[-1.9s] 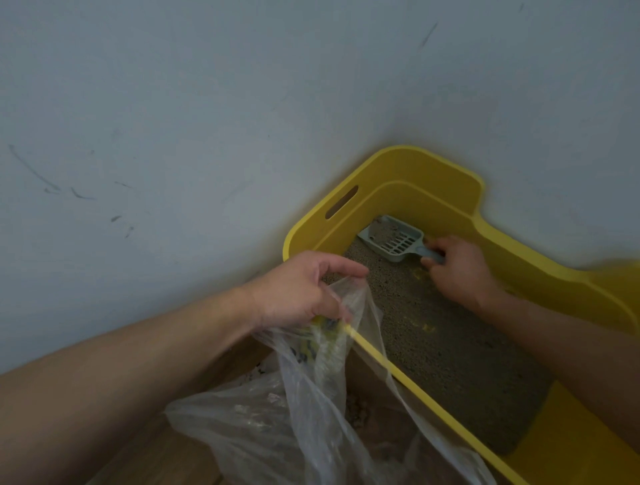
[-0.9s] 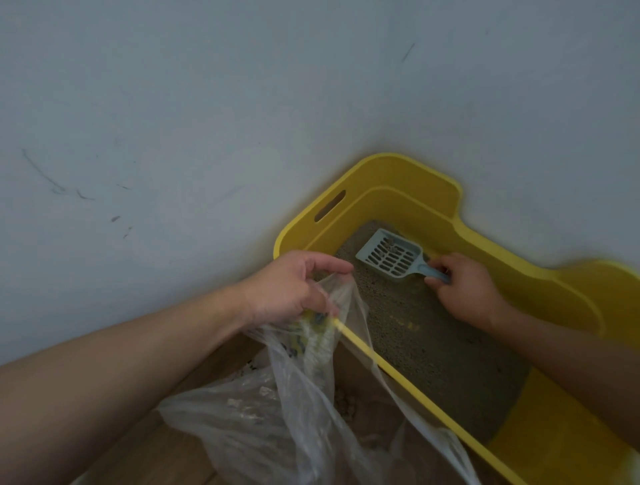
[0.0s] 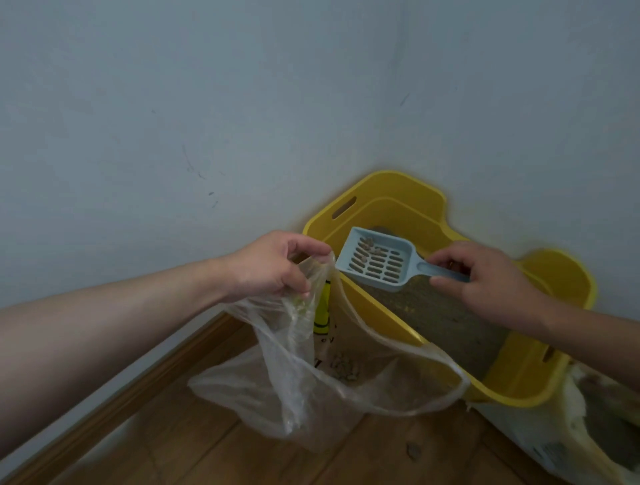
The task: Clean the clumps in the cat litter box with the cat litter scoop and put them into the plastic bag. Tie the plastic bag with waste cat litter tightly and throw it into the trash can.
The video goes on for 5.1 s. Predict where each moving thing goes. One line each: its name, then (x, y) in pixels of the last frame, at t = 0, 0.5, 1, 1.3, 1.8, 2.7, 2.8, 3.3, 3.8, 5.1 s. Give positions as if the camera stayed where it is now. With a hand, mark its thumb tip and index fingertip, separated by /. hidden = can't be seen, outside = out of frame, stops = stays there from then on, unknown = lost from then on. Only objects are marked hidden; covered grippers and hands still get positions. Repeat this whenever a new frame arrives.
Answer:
light blue litter scoop: (390, 262) (379, 319) (341, 354) (343, 360) (348, 346) (392, 274) (397, 259) (391, 260) (378, 263) (380, 275)
clear plastic bag with smiley print: (315, 362) (300, 376) (296, 382) (293, 381) (293, 382) (317, 369) (317, 368) (324, 351) (316, 342) (316, 369)
left hand: (304, 291)/(329, 255) (285, 306)/(312, 258) (282, 316)/(313, 265) (275, 318)/(309, 266) (274, 315)/(308, 262) (298, 302)/(326, 252) (302, 298)/(329, 252) (318, 290)/(341, 246) (321, 287)/(343, 245) (308, 309)/(327, 256)
right hand: (429, 277)/(424, 264) (425, 327)/(414, 313) (376, 331)/(364, 327) (375, 337)/(364, 342) (383, 324)/(372, 335) (440, 291)/(429, 283) (437, 282)/(434, 275) (408, 278)/(407, 277) (379, 284)/(388, 292) (367, 329)/(378, 299)

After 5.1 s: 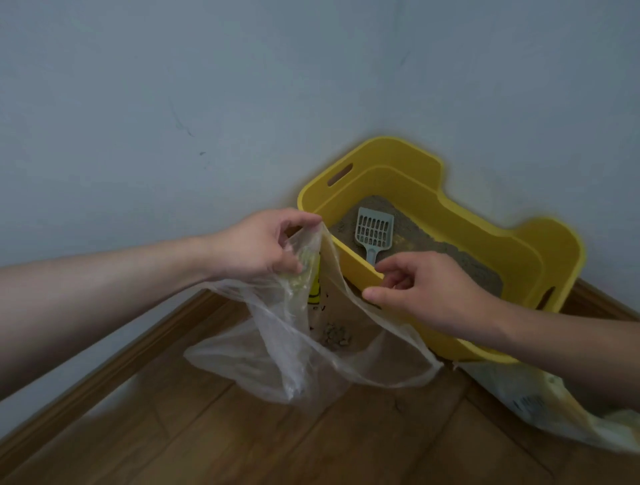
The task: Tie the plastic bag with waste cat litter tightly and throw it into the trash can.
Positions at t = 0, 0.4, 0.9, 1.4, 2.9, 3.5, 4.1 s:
clear plastic bag with smiley print: (310, 328) (307, 338) (309, 327) (298, 316) (301, 351) (315, 356) (299, 330)
left hand: (303, 271)/(323, 220) (269, 295)/(308, 213) (261, 257)/(216, 271) (287, 262)/(299, 201) (318, 245)/(306, 228) (323, 252)/(288, 243) (313, 222)/(283, 219)
right hand: (361, 289)/(372, 262) (404, 332)/(386, 309) (401, 280)/(408, 293) (343, 268)/(329, 227) (303, 238)/(306, 228) (318, 221)/(345, 210) (328, 231)/(335, 219)

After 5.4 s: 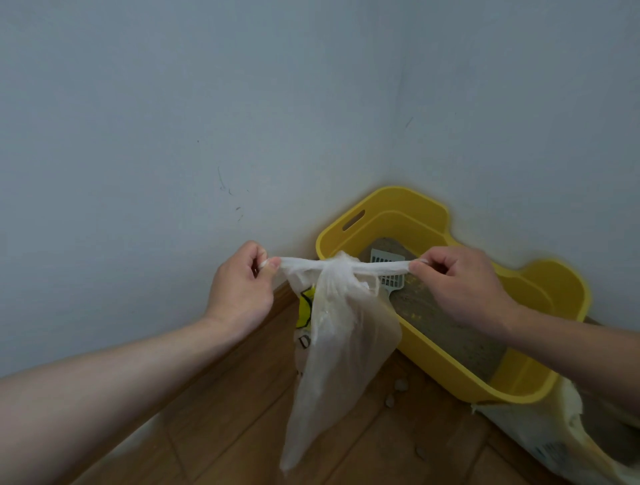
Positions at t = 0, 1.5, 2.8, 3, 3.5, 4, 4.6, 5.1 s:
clear plastic bag with smiley print: (338, 335) (317, 353) (311, 307) (306, 287) outside hidden hidden hidden
left hand: (274, 256)/(260, 271) (326, 257)/(331, 245) (333, 336)/(282, 254) (317, 322)/(280, 249) (163, 63)/(167, 44) unknown
right hand: (411, 259)/(412, 279) (370, 251)/(369, 256) (313, 206)/(309, 198) (302, 181)/(298, 173) unknown

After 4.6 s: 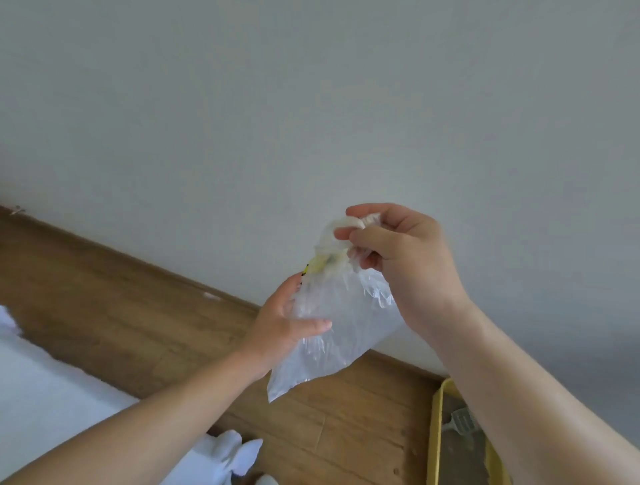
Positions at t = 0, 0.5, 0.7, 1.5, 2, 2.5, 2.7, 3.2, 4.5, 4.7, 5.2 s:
clear plastic bag with smiley print: (338, 310) (148, 283) (98, 278) outside outside outside outside outside outside outside outside
left hand: (335, 321)/(327, 276) (78, 272)/(55, 245) (14, 246)/outside outside outside outside outside outside outside outside outside
right hand: (355, 242)/(346, 220) (1, 183)/outside outside outside outside outside outside outside outside outside outside

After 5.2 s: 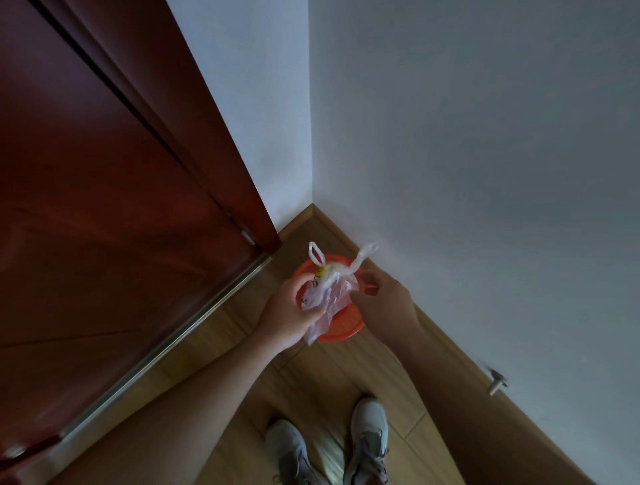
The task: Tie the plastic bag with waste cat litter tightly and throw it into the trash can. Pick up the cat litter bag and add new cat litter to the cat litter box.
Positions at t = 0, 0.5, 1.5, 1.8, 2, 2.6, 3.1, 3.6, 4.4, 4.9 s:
left hand: (326, 305)/(316, 277) (337, 296)/(325, 264) unknown
right hand: (356, 288)/(354, 271) (391, 301)/(394, 274) unknown

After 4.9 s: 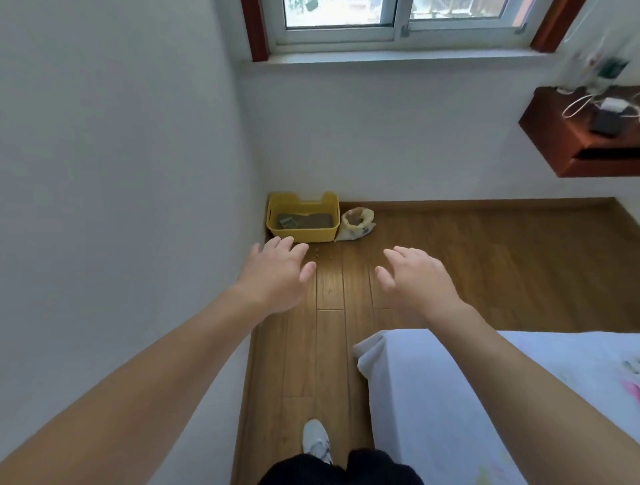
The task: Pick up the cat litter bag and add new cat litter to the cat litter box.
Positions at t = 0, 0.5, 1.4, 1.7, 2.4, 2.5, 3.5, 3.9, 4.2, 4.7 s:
cream and orange cat litter bag: (356, 223) (356, 223) (356, 223) (356, 223) (356, 223) (356, 223) (357, 221) (365, 212) (366, 194) (352, 195)
left hand: (312, 260)/(306, 243) (340, 154)/(335, 151) (345, 120)/(338, 118) (357, 149)/(349, 145) (359, 224)/(354, 218) (359, 226)/(353, 220) (353, 227)/(353, 225) (359, 218)/(359, 215) (357, 203)/(357, 199) (342, 206)/(341, 203)
right hand: (382, 265)/(389, 262) (389, 159)/(394, 160) (376, 118)/(377, 120) (376, 143)/(374, 144) (368, 212)/(362, 209) (368, 214)/(362, 211) (370, 217)/(367, 216) (377, 205)/(376, 203) (377, 185)/(379, 183) (358, 185)/(358, 183)

